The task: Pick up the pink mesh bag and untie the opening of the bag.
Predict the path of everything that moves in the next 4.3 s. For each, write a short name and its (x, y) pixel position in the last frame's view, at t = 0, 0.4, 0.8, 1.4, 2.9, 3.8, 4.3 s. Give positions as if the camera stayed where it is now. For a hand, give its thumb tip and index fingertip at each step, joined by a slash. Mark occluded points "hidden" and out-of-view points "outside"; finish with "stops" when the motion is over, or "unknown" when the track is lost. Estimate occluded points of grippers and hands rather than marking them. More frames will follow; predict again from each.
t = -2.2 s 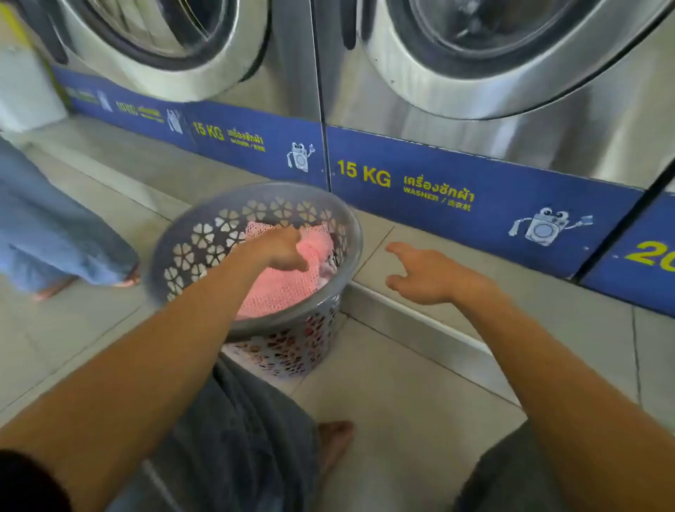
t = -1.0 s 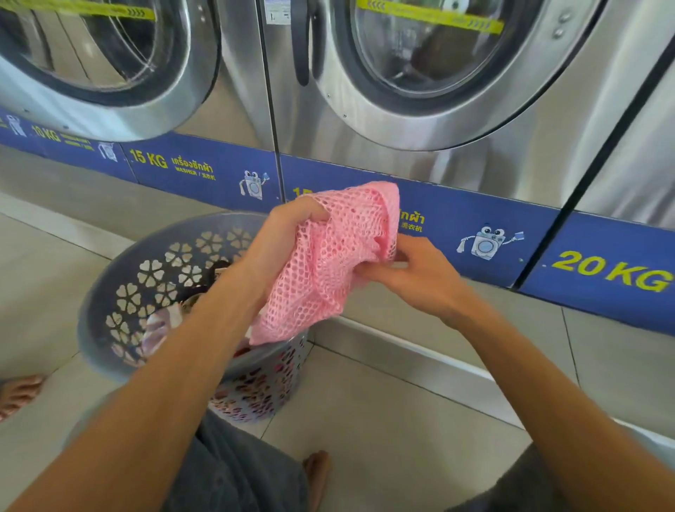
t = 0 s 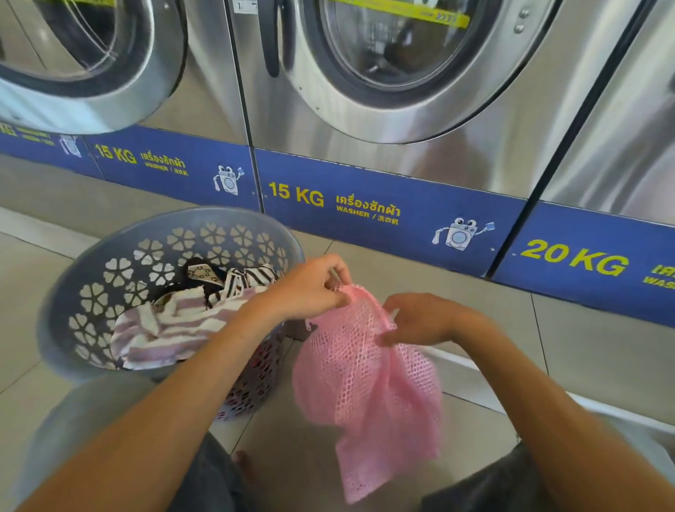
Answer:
pink mesh laundry bag: (369, 385) (352, 374) (374, 363) (366, 369) (344, 379) (347, 369) (350, 327)
left hand: (350, 300)/(349, 286) (355, 306)/(353, 284) (327, 293)/(319, 282) (352, 273)/(356, 276) (359, 290)/(355, 288) (376, 294)/(366, 287) (303, 221)/(317, 216)
right hand: (375, 341)/(378, 315) (381, 286)/(386, 301) (397, 260)/(405, 274) (366, 304)/(364, 284) (362, 296)/(374, 297) (371, 286)/(379, 288) (452, 296)/(455, 304)

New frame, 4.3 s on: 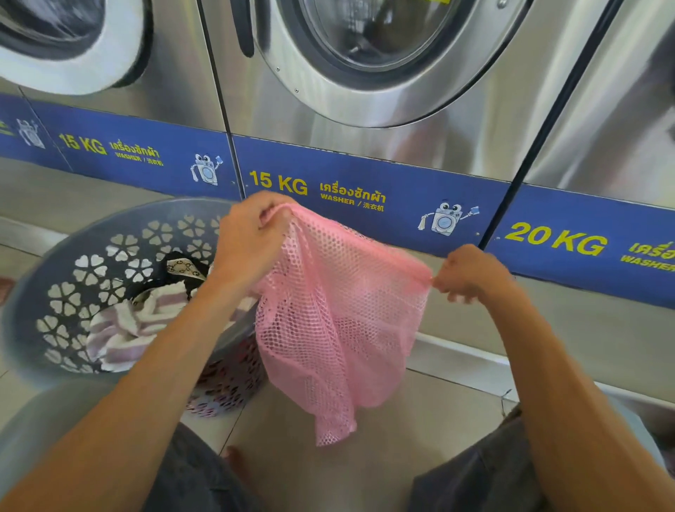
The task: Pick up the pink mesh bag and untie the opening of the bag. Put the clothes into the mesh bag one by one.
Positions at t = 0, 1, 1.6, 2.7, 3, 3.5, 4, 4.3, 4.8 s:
pink mesh laundry bag: (337, 317) (333, 344) (341, 370) (351, 360) (347, 338) (359, 361) (350, 327) (355, 345) (341, 310)
mauve and white striped cloth: (137, 327) (137, 327) (137, 327) (137, 327) (137, 327) (137, 327) (137, 327) (137, 327) (194, 316)
left hand: (285, 209)/(299, 203) (331, 274)/(337, 251) (338, 299)/(326, 293) (327, 285)/(318, 292) (316, 244)/(310, 263) (330, 270)/(328, 261) (322, 244)/(325, 250) (351, 258)/(345, 225) (269, 277)/(259, 260)
right hand: (439, 282)/(443, 290) (368, 280)/(389, 278) (387, 305)/(385, 294) (403, 260)/(416, 279) (384, 248)/(374, 258) (374, 311)/(384, 314) (354, 258)/(350, 249) (325, 281)/(319, 266) (338, 222)/(334, 231)

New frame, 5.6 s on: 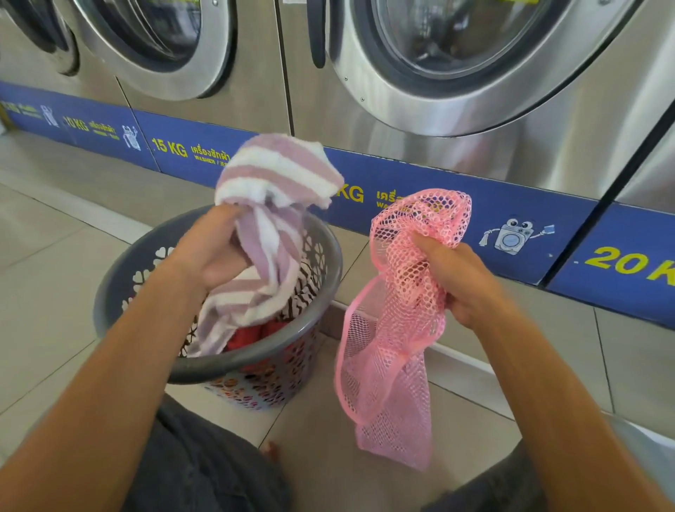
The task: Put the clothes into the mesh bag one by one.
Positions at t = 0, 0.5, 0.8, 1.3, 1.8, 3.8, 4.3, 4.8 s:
pink mesh laundry bag: (401, 327) (400, 327) (401, 329) (403, 325) (406, 325) (388, 325) (425, 345) (399, 344)
mauve and white striped cloth: (264, 227) (297, 285) (303, 301) (272, 240) (298, 290) (391, 357) (425, 358) (378, 340)
black and white striped garment: (306, 285) (306, 285) (306, 285) (306, 285) (306, 285) (306, 285) (306, 285) (292, 288)
left hand: (260, 209)/(279, 199) (313, 280)/(314, 261) (325, 317)/(319, 288) (268, 235)/(278, 213) (321, 261)/(314, 260) (354, 284)/(343, 275) (411, 301)/(407, 280) (291, 317)/(273, 261)
right hand: (410, 232)/(406, 237) (412, 234)/(407, 238) (412, 235)/(410, 238) (411, 234)/(407, 237) (412, 233)/(409, 233) (401, 248)/(370, 240) (473, 232)/(451, 246) (420, 239)/(401, 260)

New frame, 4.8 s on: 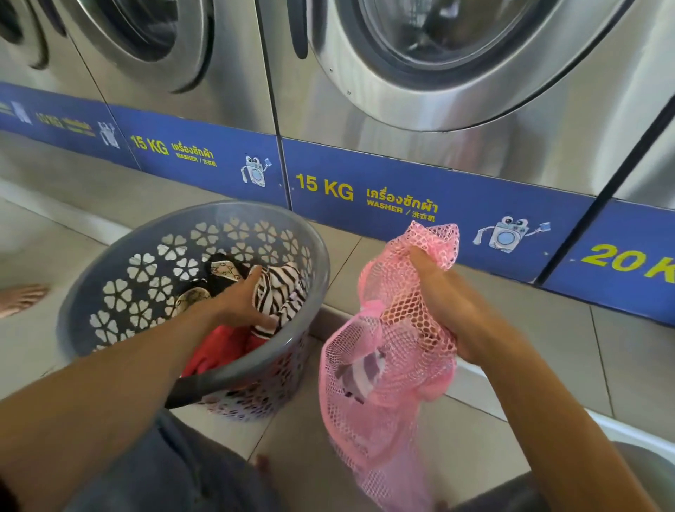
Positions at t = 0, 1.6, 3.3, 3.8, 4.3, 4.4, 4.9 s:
pink mesh laundry bag: (390, 359) (393, 370) (435, 364) (427, 465) (454, 346) (458, 341) (447, 365)
mauve and white striped cloth: (364, 375) (383, 418) (412, 428) hidden hidden hidden hidden
black and white striped garment: (277, 296) (299, 220) (311, 330) (349, 344) (378, 355) (385, 356) (398, 421)
left hand: (277, 327)/(258, 266) (240, 156)/(267, 150) (321, 303)/(309, 282) unknown
right hand: (411, 246)/(392, 267) (420, 232)/(393, 254) (472, 241)/(443, 262) (422, 249)/(393, 270) (448, 261)/(419, 279) (458, 247)/(427, 267) (501, 245)/(478, 262)

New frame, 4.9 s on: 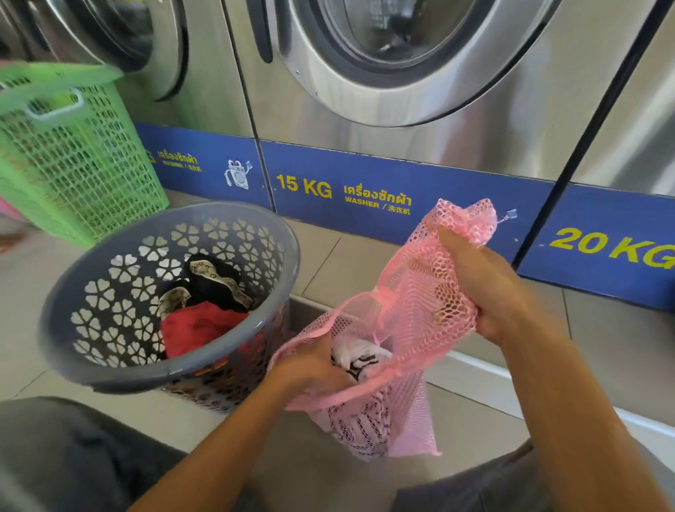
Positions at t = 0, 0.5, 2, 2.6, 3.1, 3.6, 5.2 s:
pink mesh laundry bag: (395, 338) (332, 353) (338, 374) (355, 364) (358, 344) (368, 352) (317, 354)
black and white striped garment: (359, 396) (323, 407) (322, 410) (336, 424) (333, 414) (330, 403) (285, 401)
red garment: (200, 328) (200, 328) (241, 290) (294, 327) (320, 358) (351, 398) (319, 390)
black garment with patterned beige trim: (206, 285) (206, 285) (206, 285) (206, 285) (206, 285) (206, 285) (197, 222)
left hand: (359, 387)/(336, 329) (266, 255)/(270, 246) (220, 238)/(236, 249) (302, 282)/(290, 274) unknown
right hand: (439, 224)/(421, 241) (323, 234)/(308, 255) (343, 234)/(325, 259) (341, 231)/(329, 250) (332, 223)/(316, 253) (375, 218)/(366, 229) (290, 231)/(284, 242)

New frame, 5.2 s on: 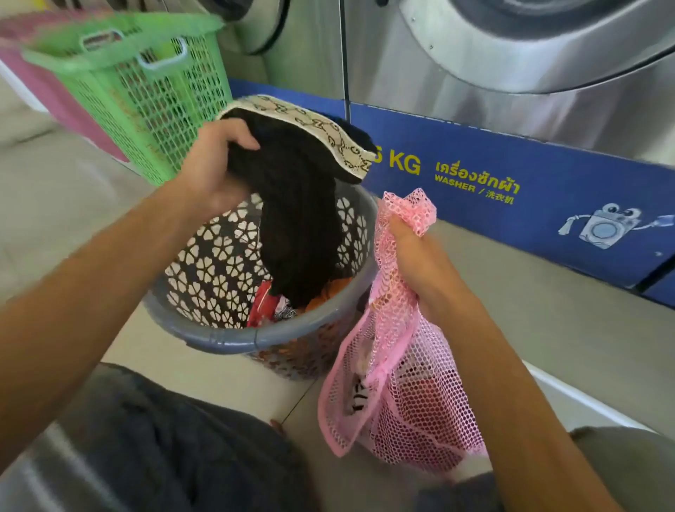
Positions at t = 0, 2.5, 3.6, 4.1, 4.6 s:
pink mesh laundry bag: (401, 354) (452, 422) (458, 394) (460, 376) (473, 377)
black and white striped garment: (361, 396) hidden hidden (396, 422) (421, 390)
red garment: (417, 406) (460, 436) (468, 464) hidden hidden
black garment with patterned beige trim: (297, 190) (386, 302) (359, 410) (397, 387) (430, 367)
left hand: (255, 149)/(281, 127) (359, 313)/(366, 311) (397, 401)/(386, 379) unknown
right hand: (392, 211)/(377, 222) (441, 234)/(423, 242) (411, 274)/(394, 289) (429, 254)/(421, 262) (498, 217)/(467, 228)

